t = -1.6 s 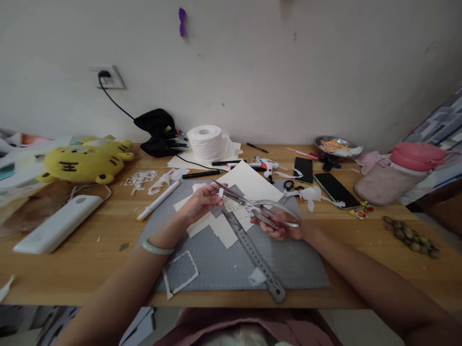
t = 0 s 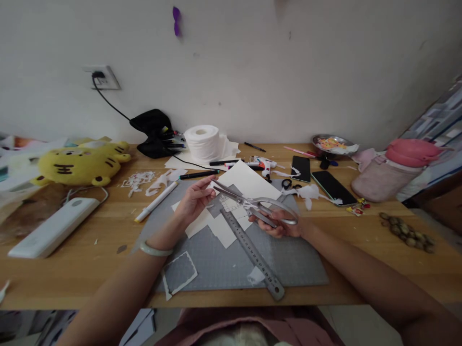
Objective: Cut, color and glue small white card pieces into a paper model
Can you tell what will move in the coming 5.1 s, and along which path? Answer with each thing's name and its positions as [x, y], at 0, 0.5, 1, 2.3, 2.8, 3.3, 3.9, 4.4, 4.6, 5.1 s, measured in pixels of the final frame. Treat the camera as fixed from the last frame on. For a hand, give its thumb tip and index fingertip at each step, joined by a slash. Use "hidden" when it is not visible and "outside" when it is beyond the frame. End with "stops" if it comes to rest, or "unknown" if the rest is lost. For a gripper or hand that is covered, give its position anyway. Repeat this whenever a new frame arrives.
small white card piece: [212, 185] [215, 189] [218, 192] [215, 192] [219, 194] [219, 195] [220, 197] [213, 189] hidden hidden
left hand: [214, 191]/[215, 178] [217, 195]/[218, 185] [220, 199]/[223, 187] [217, 197]/[217, 186] [220, 202]/[225, 189] [219, 202]/[225, 188] [221, 205]/[226, 191] [214, 195]/[217, 182] [211, 207]/[223, 188] [213, 203]/[222, 188]

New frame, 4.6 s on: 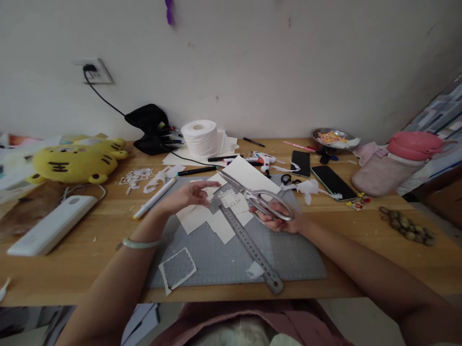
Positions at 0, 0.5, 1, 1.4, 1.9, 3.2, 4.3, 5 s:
small white paper scrap: [228, 198] [228, 198] [225, 195] [198, 185] [221, 192] [221, 194] [221, 194] [218, 191]
left hand: [210, 204]/[221, 184] [211, 199]/[220, 184] [225, 200]/[227, 183] [202, 183]/[203, 162] [210, 188]/[213, 175] [215, 187]/[222, 184] [217, 189]/[221, 192] [212, 184]/[211, 190]
right hand: [269, 206]/[252, 213] [268, 208]/[251, 215] [265, 206]/[252, 215] [265, 205]/[253, 214] [266, 203]/[253, 211] [263, 197]/[253, 208] [262, 207]/[250, 215] [254, 208]/[253, 217]

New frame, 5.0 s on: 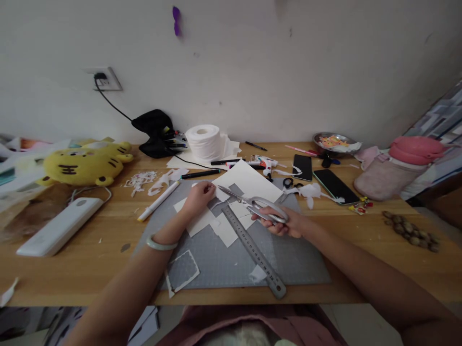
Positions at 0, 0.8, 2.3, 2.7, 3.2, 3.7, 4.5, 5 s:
large ragged white tissue piece: [309, 191] [309, 191] [309, 191] [309, 191] [309, 191] [309, 191] [309, 191] [297, 191]
small white paper scrap: [221, 194] [178, 175] stops
left hand: [214, 188]/[213, 193] [172, 172]/[174, 171] [205, 199]/[216, 199] [198, 204]/[191, 205] [204, 209]/[199, 209] [218, 207]/[209, 209] [217, 200]/[211, 206] [226, 218]/[221, 220]
right hand: [256, 211]/[255, 220] [257, 213]/[256, 222] [259, 214]/[258, 221] [259, 213]/[257, 221] [260, 213]/[257, 221] [260, 213]/[258, 221] [261, 222]/[263, 216] [290, 199]/[290, 186]

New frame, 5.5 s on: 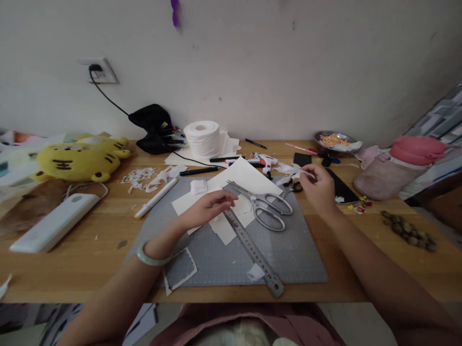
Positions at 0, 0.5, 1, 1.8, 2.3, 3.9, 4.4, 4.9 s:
large silver scissors: [258, 201] [258, 201] [257, 201] [254, 198] [258, 197] [247, 209] stops
large ragged white tissue piece: [297, 174] [243, 210] [230, 199] [211, 189] [213, 192] hidden [207, 191] [201, 191]
left hand: [232, 204]/[238, 202] [244, 212]/[251, 204] [233, 200]/[221, 193] [215, 184]/[217, 183] [217, 187]/[213, 171] unknown
right hand: [300, 174]/[296, 172] [251, 226]/[245, 229] [266, 214]/[272, 209] [272, 212]/[253, 218] [265, 198]/[255, 210] [263, 219]/[245, 226] stops

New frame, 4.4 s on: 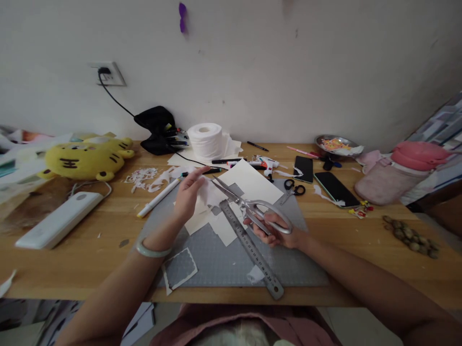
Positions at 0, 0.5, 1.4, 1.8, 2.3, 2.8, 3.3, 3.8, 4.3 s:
left hand: [206, 179]/[208, 168] [209, 183]/[206, 165] [204, 180]/[202, 165] [209, 184]/[210, 167] [217, 189]/[217, 170] [217, 191]/[217, 170] [216, 190]/[216, 169] [215, 190]/[215, 167] [212, 187]/[211, 165]
right hand: [264, 217]/[248, 227] [263, 220]/[247, 229] [266, 222]/[248, 231] [265, 222]/[249, 231] [265, 222]/[249, 231] [260, 229]/[248, 233] [254, 238]/[246, 232] [260, 235]/[246, 231] [273, 225]/[250, 232]

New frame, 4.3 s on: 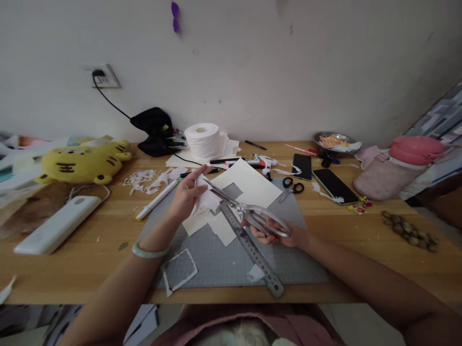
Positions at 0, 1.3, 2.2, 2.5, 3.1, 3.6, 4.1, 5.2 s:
large silver scissors: [243, 210] [247, 207] [248, 206] [262, 196] stops
large ragged white tissue piece: [206, 197] [206, 192] [202, 190] [206, 188] [252, 230] [287, 194] stops
small white tissue square: hidden hidden hidden hidden [239, 216] [219, 194] [213, 196] [213, 196]
left hand: [209, 187]/[208, 165] [210, 183]/[201, 173] [196, 177]/[192, 171] [195, 182]/[191, 168] [242, 213]/[241, 225] [218, 201]/[217, 200] [198, 207]/[201, 208] [198, 206]/[193, 209]
right hand: [270, 224]/[248, 231] [264, 223]/[246, 227] [259, 223]/[248, 224] [270, 212]/[272, 207] [255, 226]/[252, 208] [297, 192]/[288, 190] [282, 193]/[274, 191] [250, 237]/[240, 232]

